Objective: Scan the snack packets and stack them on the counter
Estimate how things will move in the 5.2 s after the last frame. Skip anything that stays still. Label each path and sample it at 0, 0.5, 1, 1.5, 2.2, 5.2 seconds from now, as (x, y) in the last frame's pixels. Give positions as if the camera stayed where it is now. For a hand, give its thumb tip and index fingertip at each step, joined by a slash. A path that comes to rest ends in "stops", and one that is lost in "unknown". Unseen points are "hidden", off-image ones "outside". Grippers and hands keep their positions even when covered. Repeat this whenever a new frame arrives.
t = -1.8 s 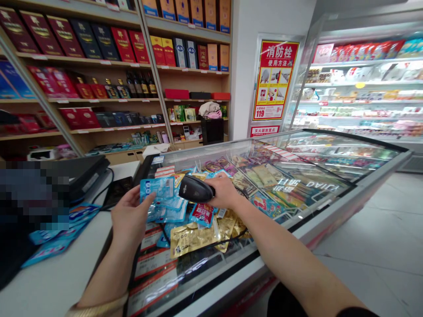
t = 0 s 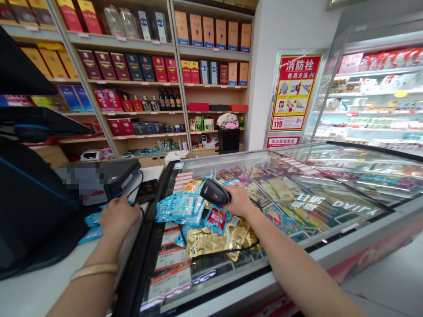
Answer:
blue snack packet: hidden hidden (123, 209) (111, 201) (183, 185) (189, 214)
left hand: (141, 205)/(132, 203) (128, 210)/(116, 215) (121, 208)/(115, 212) (99, 204)/(95, 209) (171, 192)/(166, 193) (113, 237)/(99, 243)

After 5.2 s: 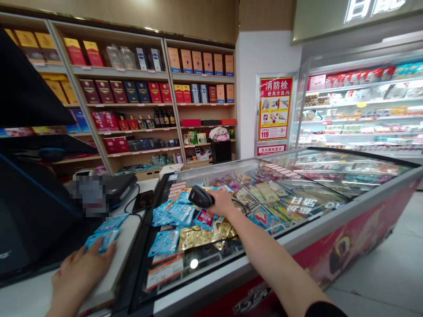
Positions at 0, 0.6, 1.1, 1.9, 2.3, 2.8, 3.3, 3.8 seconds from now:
black barcode scanner: (202, 197) (202, 200) (204, 198) (200, 199) (199, 202) (199, 201) (207, 191) (208, 192)
blue snack packet: (102, 239) (107, 244) (104, 245) (154, 193) (163, 197) (162, 198) (168, 200) (184, 202)
left hand: (114, 240)/(102, 247) (106, 248)/(96, 245) (106, 248)/(93, 238) (152, 193)/(146, 192) (163, 197)/(157, 195) (161, 198)/(156, 196) (166, 199)/(161, 197) (177, 206)/(176, 194)
right hand: (206, 207)/(204, 200) (206, 208)/(203, 202) (206, 206)/(203, 200) (202, 209)/(200, 202) (202, 211)/(202, 206) (203, 211)/(202, 205) (209, 202)/(208, 195) (210, 201)/(210, 193)

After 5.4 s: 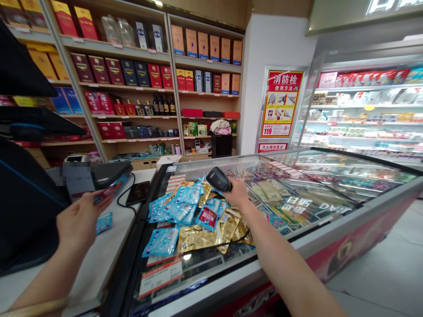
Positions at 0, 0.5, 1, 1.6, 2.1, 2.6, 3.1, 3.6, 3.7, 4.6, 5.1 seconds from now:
black barcode scanner: (219, 180) (218, 180) (210, 188) (210, 188) (226, 175) (224, 177) (218, 180) (217, 181) (217, 181) (205, 193) (204, 195)
blue snack packet: hidden (172, 178) (179, 184) (179, 184) (201, 194) (180, 265) stops
blue snack packet: (104, 223) (104, 223) (104, 223) (104, 223) (104, 223) (104, 223) (98, 224) (95, 224) (94, 220) (172, 194) (172, 196)
right hand: (221, 191)/(222, 185) (219, 191)/(220, 186) (215, 199)/(213, 192) (215, 199)/(213, 192) (226, 185)/(229, 181) (226, 187)/(227, 181) (220, 191)/(220, 184) (220, 191)/(220, 186) (220, 191)/(220, 185) (211, 203)/(209, 197) (209, 205)/(208, 198)

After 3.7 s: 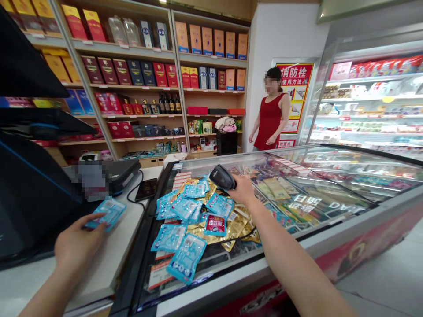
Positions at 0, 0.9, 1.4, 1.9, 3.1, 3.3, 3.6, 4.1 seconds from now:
black barcode scanner: (223, 178) (210, 190) (210, 191) (211, 190) (227, 176) (226, 177) (224, 178) (222, 179)
blue snack packet: (186, 258) (186, 258) (186, 258) (186, 258) (186, 258) (186, 258) (187, 261) (160, 226)
blue snack packet: (106, 214) (178, 191) (178, 192) (179, 192) (192, 254) stops
left hand: (108, 220)/(104, 217) (173, 188)/(166, 188) (174, 189)/(168, 188) (175, 189)/(169, 188) (161, 235)/(159, 230) (176, 260)/(169, 256) (180, 266)/(172, 264) (153, 220)/(148, 221)
right hand: (225, 188)/(225, 183) (216, 200)/(215, 194) (215, 201)/(213, 195) (216, 200)/(215, 194) (231, 186)/(231, 181) (229, 188)/(229, 182) (226, 188)/(228, 183) (224, 188)/(225, 182)

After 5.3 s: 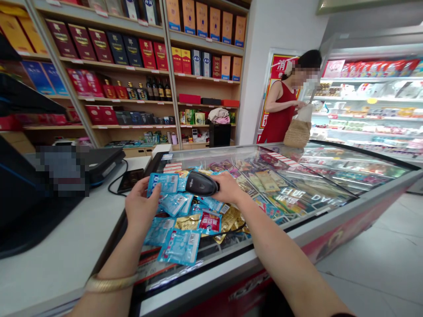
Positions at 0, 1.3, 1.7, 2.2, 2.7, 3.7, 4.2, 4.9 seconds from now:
blue snack packet: (163, 184) (164, 185) (97, 196) (39, 226) (34, 226) stops
blue snack packet: (180, 247) (180, 247) (180, 247) (180, 247) (180, 247) (162, 183) (159, 187) (159, 188)
left hand: (161, 184)/(155, 178) (162, 185)/(157, 179) (90, 200)/(85, 198) (52, 233)/(30, 236) (159, 239)/(161, 221) (159, 186)/(153, 185) (156, 187)/(152, 183) (156, 189)/(153, 184)

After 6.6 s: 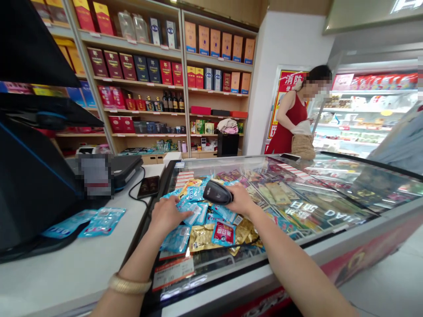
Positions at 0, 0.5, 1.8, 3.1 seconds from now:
black barcode scanner: (217, 192) (218, 192) (213, 196) (230, 185)
blue snack packet: (194, 212) (171, 197) (169, 195) (90, 216)
blue snack packet: hidden (175, 214) (175, 214) (171, 198)
left hand: (190, 212)/(178, 202) (173, 196)/(166, 194) (168, 197)/(163, 194) (175, 198)/(168, 194)
right hand: (220, 203)/(222, 199) (219, 203)/(220, 198) (218, 207)/(218, 202) (233, 196)/(233, 191)

